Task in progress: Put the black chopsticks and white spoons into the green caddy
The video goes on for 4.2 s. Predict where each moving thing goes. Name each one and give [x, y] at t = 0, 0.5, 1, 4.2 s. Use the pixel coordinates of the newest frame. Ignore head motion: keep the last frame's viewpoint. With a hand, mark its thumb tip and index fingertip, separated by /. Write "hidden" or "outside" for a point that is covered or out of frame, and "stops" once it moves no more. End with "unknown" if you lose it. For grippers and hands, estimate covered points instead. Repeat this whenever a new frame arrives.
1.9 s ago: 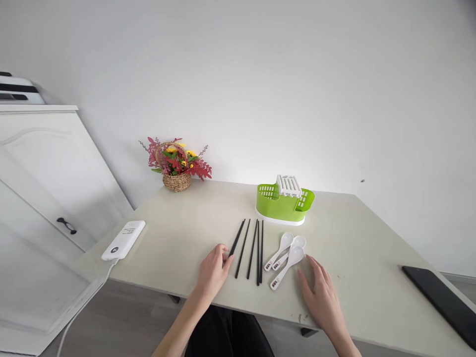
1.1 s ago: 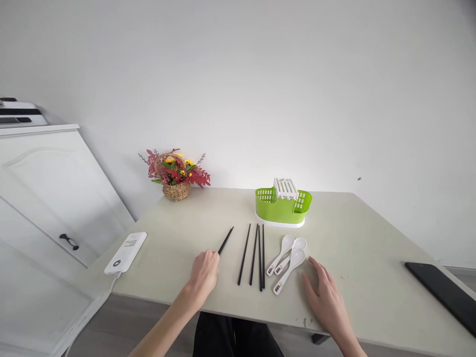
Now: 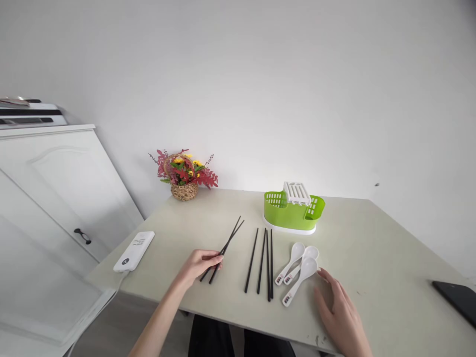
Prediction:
pair of black chopsticks: [225, 248] [229, 232] [255, 240] [281, 189]
left hand: [224, 257]/[222, 264] [232, 243]/[235, 243] [261, 254]/[267, 258] [283, 187]/[282, 187]
right hand: [317, 289]/[318, 272] [320, 290]/[322, 275] [273, 284]/[270, 271] [331, 274]/[327, 276]

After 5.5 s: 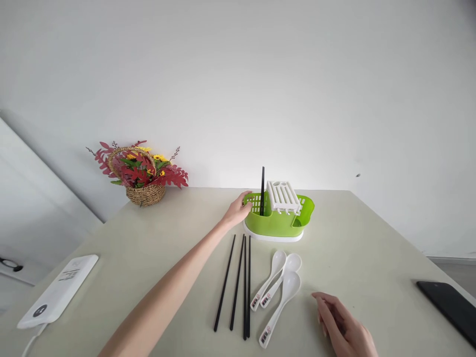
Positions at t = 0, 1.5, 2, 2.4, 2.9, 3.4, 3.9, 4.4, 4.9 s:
pair of black chopsticks: [231, 281] [226, 284] [222, 280] [223, 279] [208, 269] [188, 272] [189, 258] [200, 251] [211, 235]
left hand: [253, 204]/[253, 192] [226, 280]/[222, 274] [226, 272]/[221, 271] [227, 265]/[222, 265] [213, 266]/[211, 267] [189, 271]/[195, 273] [188, 268]/[197, 264] [203, 253]/[205, 252] [215, 243]/[215, 238]

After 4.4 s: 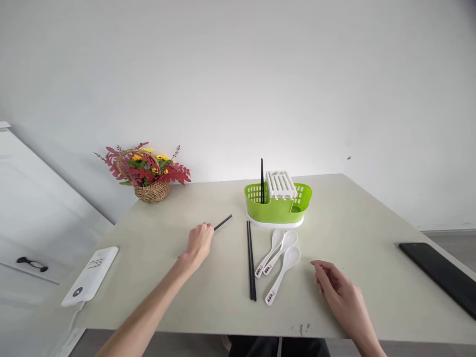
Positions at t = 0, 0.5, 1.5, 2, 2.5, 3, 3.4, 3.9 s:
pair of black chopsticks: [206, 236] [212, 217] [229, 249] [252, 257] [249, 254] [237, 162] [263, 179] [262, 179]
left hand: [209, 237]/[211, 237] [218, 222]/[218, 220] [228, 240]/[230, 242] [256, 249]/[257, 250] [239, 230]/[244, 234] [234, 151]/[232, 154] [266, 171]/[260, 174] [265, 174]/[260, 175]

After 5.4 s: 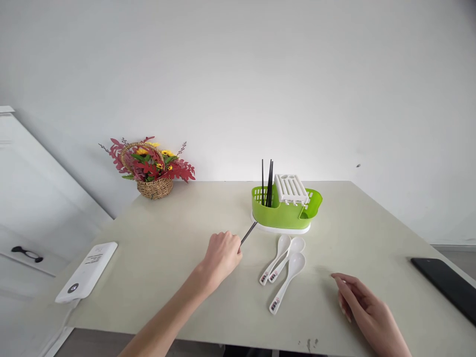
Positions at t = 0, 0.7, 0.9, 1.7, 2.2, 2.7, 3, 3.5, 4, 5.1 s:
pair of black chopsticks: [237, 248] [247, 224] [245, 224] [241, 224] [279, 246] [283, 251] [283, 253] [253, 224] [245, 172] [264, 184]
left hand: [233, 249]/[234, 255] [250, 227]/[250, 230] [248, 227]/[249, 231] [245, 228]/[243, 229] [277, 238]/[276, 239] [284, 247]/[282, 248] [275, 242]/[275, 246] [244, 218]/[243, 219] [245, 166]/[240, 167] [259, 177]/[255, 180]
right hand: [339, 283]/[332, 277] [340, 282]/[332, 277] [340, 283]/[332, 277] [340, 283]/[332, 278] [325, 282]/[310, 288] [320, 283]/[310, 282] [319, 286]/[310, 284] [324, 287]/[315, 276] [319, 287]/[311, 280] [320, 284]/[309, 283]

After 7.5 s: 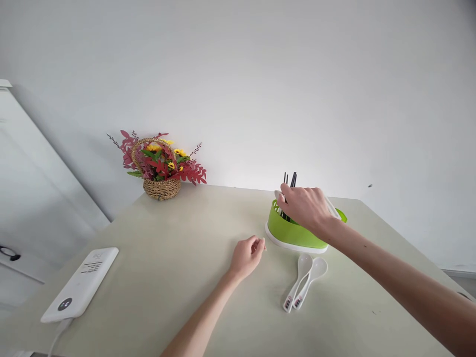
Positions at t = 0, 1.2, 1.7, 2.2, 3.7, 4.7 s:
white spoon: [310, 281] [310, 281] [310, 281] [310, 281] [290, 311] [279, 207]
right hand: [283, 195]/[287, 199] [279, 189]/[288, 201] [329, 252]/[345, 267] [338, 268]/[320, 249] [321, 337]/[316, 324] [275, 208]/[268, 207]

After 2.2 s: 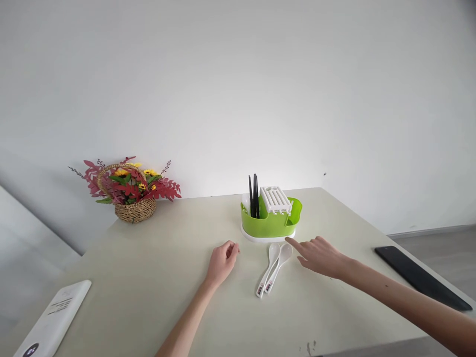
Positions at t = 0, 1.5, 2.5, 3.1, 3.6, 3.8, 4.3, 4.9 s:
white spoon: [279, 266] [262, 301] [241, 211] [244, 210] stops
right hand: [302, 253]/[287, 240] [285, 315]/[282, 306] [234, 212]/[229, 212] [239, 208]/[235, 201] [241, 208]/[236, 201] [241, 212]/[238, 207] [286, 240]/[285, 248] [280, 252]/[280, 259]

